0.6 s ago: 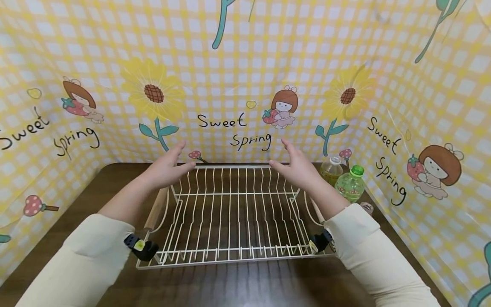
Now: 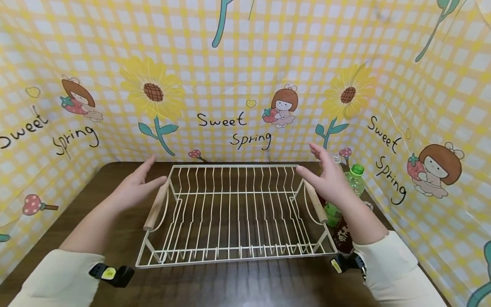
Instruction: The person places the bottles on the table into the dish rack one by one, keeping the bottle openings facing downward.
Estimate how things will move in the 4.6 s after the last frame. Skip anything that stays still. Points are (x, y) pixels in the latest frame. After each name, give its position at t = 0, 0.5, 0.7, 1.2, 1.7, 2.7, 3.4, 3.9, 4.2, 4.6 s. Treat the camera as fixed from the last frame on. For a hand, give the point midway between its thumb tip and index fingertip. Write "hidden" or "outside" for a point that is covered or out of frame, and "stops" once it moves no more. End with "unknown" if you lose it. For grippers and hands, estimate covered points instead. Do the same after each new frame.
clear plastic bottle with dark red-brown label: (349, 232) (349, 232) (349, 232) (349, 232) (349, 232) (353, 226) (349, 216) (338, 198) (323, 188) (309, 179)
left hand: (156, 164) (154, 188) (156, 191) stops
right hand: (294, 154) (324, 167) (334, 173) (348, 192) (352, 210) (349, 220) (353, 205) (345, 187) (328, 178) (309, 167)

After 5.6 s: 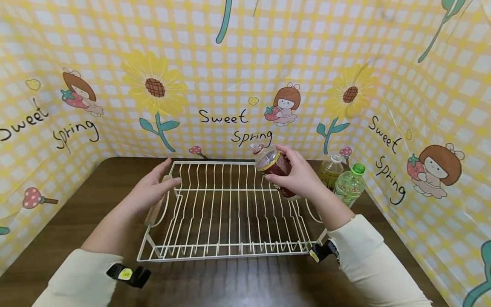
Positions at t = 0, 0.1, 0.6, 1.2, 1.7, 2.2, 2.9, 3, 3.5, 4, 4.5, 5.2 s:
clear plastic bottle with dark red-brown label: (277, 171) (274, 171) (259, 174) (248, 178) (247, 183) (240, 178) (225, 155) (227, 154) (229, 154) (227, 155) (217, 153) (212, 164)
left hand: (170, 168) (176, 165) (212, 159) (229, 168) (232, 176) (222, 172) (202, 157) (203, 156) (211, 160) (213, 166) (201, 164) (157, 185)
right hand: (262, 160) (259, 161) (244, 167) (234, 175) (229, 182) (233, 172) (239, 167) (239, 167) (236, 160) (229, 157) (216, 153) (210, 159)

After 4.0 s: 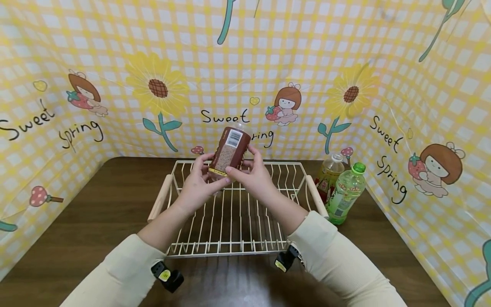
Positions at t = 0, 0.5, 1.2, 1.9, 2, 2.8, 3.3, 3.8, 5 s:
clear plastic bottle with dark red-brown label: (228, 154) (218, 153) (214, 164) (210, 178) (211, 179) stops
left hand: (215, 165) (202, 163) (160, 184) stops
right hand: (230, 156) (218, 152) (212, 158) (207, 173) (207, 174) (207, 175) (209, 169) (218, 163) (299, 150)

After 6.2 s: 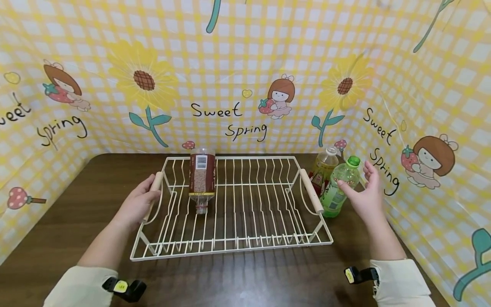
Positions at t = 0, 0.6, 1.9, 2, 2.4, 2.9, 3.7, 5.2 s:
green plastic bottle: (341, 187) (341, 187) (340, 176) (339, 174) (333, 165) (319, 159) (284, 169) (251, 201)
left hand: (152, 181) (152, 181) (152, 182) (152, 182) (152, 182) (151, 182) (155, 168) (224, 193)
right hand: (343, 170) (339, 177) (335, 164) (334, 161) (325, 151) (310, 146) (271, 159) (227, 200)

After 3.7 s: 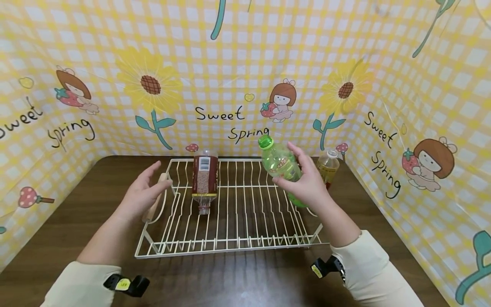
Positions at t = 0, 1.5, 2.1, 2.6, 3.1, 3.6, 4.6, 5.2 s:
green plastic bottle: (285, 170) (252, 201) (249, 198) (237, 185) (234, 169) (240, 165) (245, 164) (245, 163)
left hand: (160, 169) (226, 193) (223, 193) (213, 185) (205, 174) (213, 176) (223, 185) (174, 174)
right hand: (272, 160) (229, 200) (229, 196) (240, 179) (246, 177) (245, 176) (240, 168) (242, 163)

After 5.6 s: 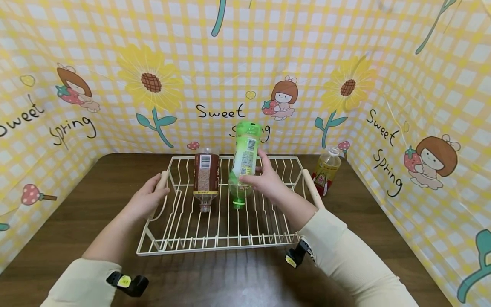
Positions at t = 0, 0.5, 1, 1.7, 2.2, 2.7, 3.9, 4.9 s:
right hand: (241, 162) (241, 166) (241, 169) (239, 170) (240, 170) (242, 168) (272, 149) (323, 162)

